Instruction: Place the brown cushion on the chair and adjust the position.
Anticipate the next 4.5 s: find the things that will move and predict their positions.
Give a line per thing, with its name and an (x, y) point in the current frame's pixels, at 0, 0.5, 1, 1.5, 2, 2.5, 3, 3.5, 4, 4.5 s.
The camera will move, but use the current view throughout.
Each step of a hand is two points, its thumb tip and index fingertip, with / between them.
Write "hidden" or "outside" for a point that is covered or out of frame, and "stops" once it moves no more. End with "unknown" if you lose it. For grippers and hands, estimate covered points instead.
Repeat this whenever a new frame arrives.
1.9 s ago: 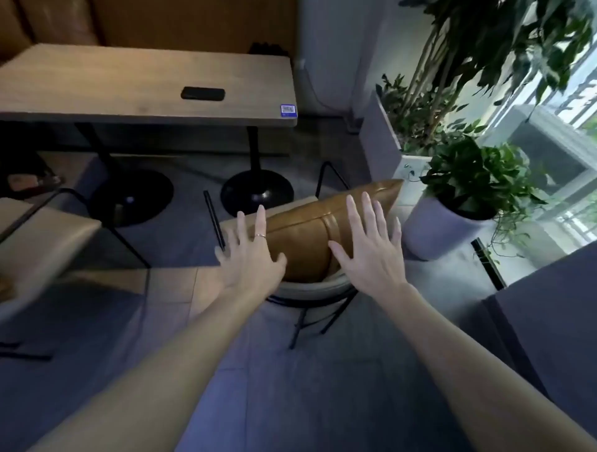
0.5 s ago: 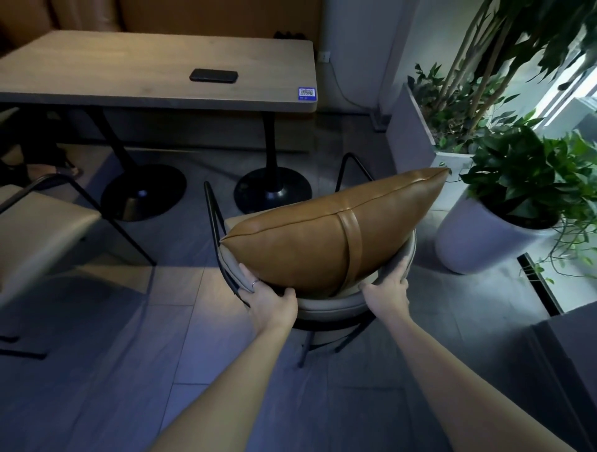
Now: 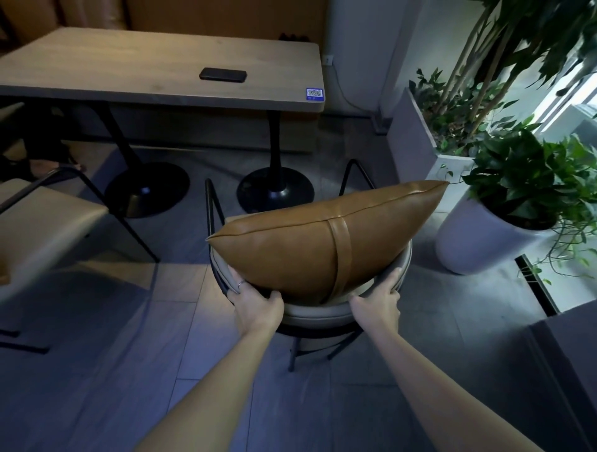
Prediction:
gray padded chair with black metal frame: (315, 314) (279, 314) (277, 309) (263, 283) (257, 270) (261, 267) (252, 260) (245, 245) (237, 228) (241, 216)
brown leather cushion: (325, 247) (288, 245) (285, 241) (273, 223) (270, 213) (276, 210) (266, 205) (259, 192) (252, 179) (252, 169)
left hand: (271, 293)/(253, 287) (237, 297)/(214, 289) (231, 289)/(206, 280) (215, 261)/(202, 259) (213, 246)/(199, 244) (217, 242)/(198, 233) (209, 236)/(194, 228) (206, 222)/(189, 213) (202, 206)/(184, 192) (204, 194)/(179, 169)
right hand: (356, 293)/(403, 267) (317, 288)/(367, 264) (323, 286)/(342, 281) (303, 264)/(333, 264) (300, 253)/(321, 256) (301, 253)/(324, 252) (289, 243)/(316, 247) (282, 226)/(310, 233) (274, 210)/(304, 220) (278, 202)/(311, 208)

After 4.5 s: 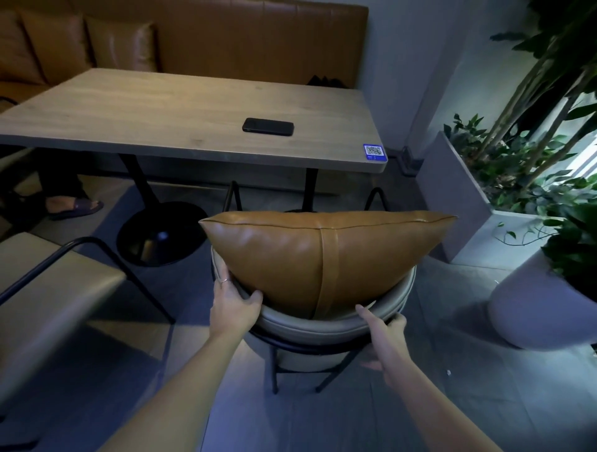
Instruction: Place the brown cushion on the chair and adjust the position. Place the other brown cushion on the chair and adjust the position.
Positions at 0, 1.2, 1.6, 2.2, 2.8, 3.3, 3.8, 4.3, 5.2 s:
gray padded chair with black metal frame: (312, 329) (311, 321) (310, 309) (306, 294) (304, 293) (305, 293) (298, 267) stops
brown leather cushion: (322, 259) (321, 253) (320, 243) (315, 230) (313, 229) (314, 229) (314, 223) stops
left hand: (260, 292)/(228, 255) (257, 284)/(218, 259) (260, 271)/(223, 247) (257, 252)/(226, 232) (256, 254)/(226, 233) (260, 254)/(225, 242) (204, 182)/(184, 150) outside unknown
right hand: (357, 306)/(391, 307) (369, 294)/(378, 294) (368, 281)/(376, 282) (358, 264)/(369, 268) (358, 263)/(373, 266) (362, 260)/(387, 265) (326, 181)/(346, 190) outside unknown

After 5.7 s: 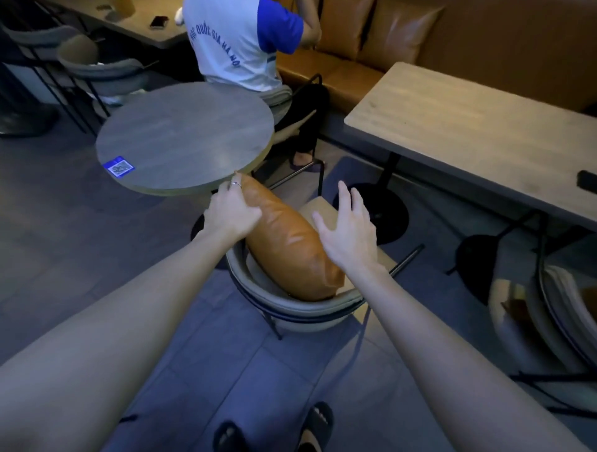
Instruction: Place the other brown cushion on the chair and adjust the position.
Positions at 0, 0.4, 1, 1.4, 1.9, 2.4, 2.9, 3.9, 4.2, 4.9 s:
gray padded chair with black metal frame: (285, 303) (285, 303) (271, 293) (273, 297) (303, 290) (326, 275) (336, 259) (335, 251) (333, 249) (331, 242)
brown leather cushion: (287, 242) (287, 242) (293, 243) (295, 244) (329, 242) (354, 232) (366, 219) (367, 215) (366, 212) (364, 206)
left hand: (254, 211)/(240, 174) (238, 223)/(228, 198) (244, 230)/(233, 205) (239, 237)/(236, 204) (268, 239)/(260, 210) (293, 225)/(282, 200) (307, 211)/(295, 192) (305, 210)/(291, 183) (307, 208)/(292, 183) (306, 203)/(292, 179)
right hand: (315, 210)/(343, 181) (308, 255)/(359, 238) (298, 293)/(346, 320) (294, 292)/(337, 305) (339, 289)/(364, 292) (368, 271)/(390, 273) (381, 255)/(399, 258) (370, 245)/(404, 251) (367, 245)/(409, 249) (365, 241)/(407, 247)

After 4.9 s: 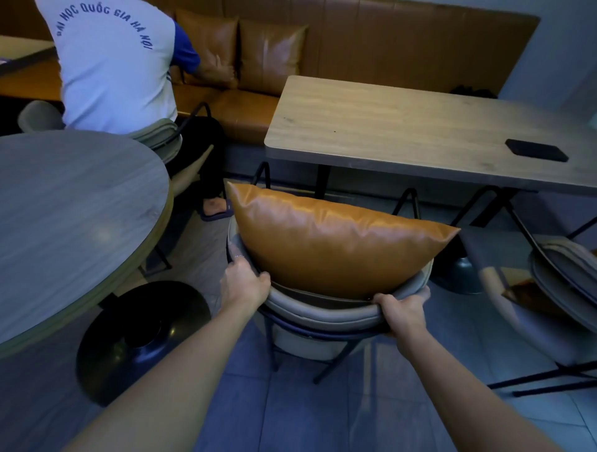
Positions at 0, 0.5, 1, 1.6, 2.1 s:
left hand: (261, 271)/(226, 241) (269, 270)/(227, 240) (275, 270)/(232, 241) (300, 240)/(261, 236) (303, 248)/(300, 196)
right hand: (370, 296)/(419, 279) (375, 298)/(421, 278) (378, 295)/(431, 277) (389, 277)/(421, 255) (398, 269)/(422, 218)

